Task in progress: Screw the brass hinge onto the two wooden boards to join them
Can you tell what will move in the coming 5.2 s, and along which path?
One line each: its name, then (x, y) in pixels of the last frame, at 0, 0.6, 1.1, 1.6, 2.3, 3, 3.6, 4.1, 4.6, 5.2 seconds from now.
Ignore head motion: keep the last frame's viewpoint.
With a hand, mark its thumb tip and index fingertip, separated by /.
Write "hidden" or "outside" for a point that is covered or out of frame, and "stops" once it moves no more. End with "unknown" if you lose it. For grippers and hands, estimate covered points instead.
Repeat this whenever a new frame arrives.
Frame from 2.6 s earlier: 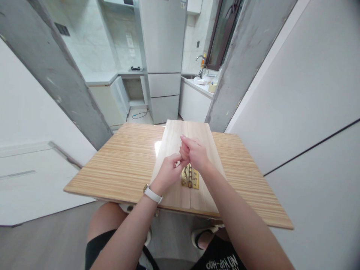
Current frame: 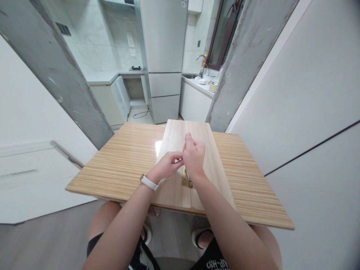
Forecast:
yellow and black screwdriver: hidden (190, 163) (241, 192) (220, 195) (202, 193) (202, 194) (201, 194) (201, 194) (238, 168) (209, 160)
small dark screw: hidden hidden hidden (192, 164) (192, 165) (197, 167) (198, 172) stops
left hand: (187, 162)/(189, 165) (173, 156)/(173, 155) (174, 153)/(175, 153) (191, 164)/(194, 166) (191, 164)/(192, 165) (195, 165)/(197, 168) (198, 170)/(199, 173) (198, 173)/(201, 174) (196, 173)/(202, 168) (196, 173)/(202, 167)
right hand: (187, 133)/(188, 153) (191, 137)/(193, 157) (254, 171)/(249, 195) (207, 189)/(213, 191) (193, 188)/(197, 179) (193, 188)/(197, 180) (193, 188)/(196, 180) (193, 189)/(196, 180) (256, 141)/(242, 165) (216, 137)/(212, 158)

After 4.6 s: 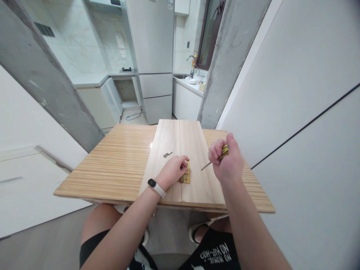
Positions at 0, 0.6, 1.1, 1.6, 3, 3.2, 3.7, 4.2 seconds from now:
yellow and black screwdriver: (217, 157) (194, 153) (192, 153) (190, 154) (188, 152) (188, 154) (193, 156) (192, 154)
left hand: (186, 168)/(190, 163) (186, 168)/(190, 162) (185, 168)/(190, 163) (184, 168)/(186, 166) (184, 163)/(186, 157) (186, 163)/(187, 157) (180, 155)/(184, 157) (194, 159)/(192, 156)
right hand: (230, 131)/(221, 154) (199, 131)/(197, 151) (192, 134)/(197, 150) (185, 144)/(196, 152) (195, 137)/(185, 146) (190, 141)/(184, 143) (192, 149)/(195, 152) (181, 144)/(196, 153)

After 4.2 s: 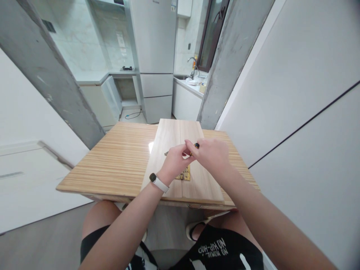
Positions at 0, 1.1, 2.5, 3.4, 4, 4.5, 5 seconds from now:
left hand: (195, 157)/(193, 154) (196, 160)/(198, 155) (197, 160)/(200, 159) (199, 160)/(198, 153) (198, 159)/(201, 156) (198, 161)/(201, 156) (199, 161)/(197, 156)
right hand: (184, 142)/(197, 151) (192, 145)/(206, 151) (198, 152)/(193, 151) (193, 144)/(205, 149) (203, 152)/(196, 151) (199, 150)/(202, 154) (196, 145)/(204, 151)

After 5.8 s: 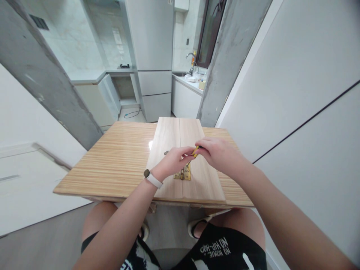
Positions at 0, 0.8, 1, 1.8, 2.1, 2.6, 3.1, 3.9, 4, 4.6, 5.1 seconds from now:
right hand: (197, 149)/(197, 152) (200, 145)/(198, 141) (196, 145)/(202, 146) (202, 147)/(203, 150) (197, 145)/(206, 151) (195, 144)/(203, 150) (196, 133)/(192, 144) (202, 128)/(202, 145) (205, 131)/(203, 146) (196, 134)/(196, 150) (193, 128)/(202, 146)

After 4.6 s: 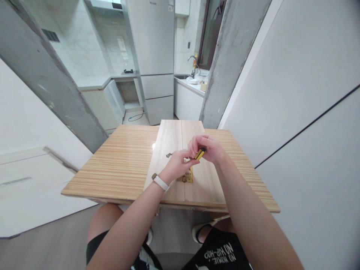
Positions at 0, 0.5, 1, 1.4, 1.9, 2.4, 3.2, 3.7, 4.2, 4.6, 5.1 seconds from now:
right hand: (195, 137)/(196, 153) (192, 131)/(202, 148) (198, 134)/(197, 151) (189, 136)/(191, 152) (188, 136)/(202, 149) (206, 135)/(201, 151) (192, 139)/(204, 153) (205, 134)/(202, 151) (191, 140)/(192, 155) (188, 142)/(199, 154) (187, 139)/(201, 150)

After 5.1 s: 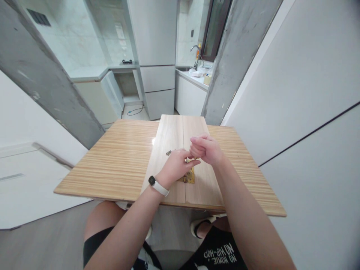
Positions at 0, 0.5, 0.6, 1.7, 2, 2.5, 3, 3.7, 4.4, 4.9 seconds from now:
left hand: (199, 161)/(198, 161) (190, 158)/(193, 154) (194, 161)/(197, 156) (198, 161)/(198, 164) (195, 159)/(197, 159) (193, 164)/(197, 162) (198, 161)/(197, 163) (199, 163)/(202, 165) (199, 163)/(200, 165) (200, 160)/(202, 161)
right hand: (192, 138)/(206, 151) (202, 130)/(208, 148) (212, 134)/(207, 151) (191, 138)/(206, 153) (197, 133)/(208, 151) (211, 134)/(201, 151) (191, 140)/(199, 156) (205, 131)/(206, 152) (204, 139)/(201, 155) (196, 134)/(208, 152)

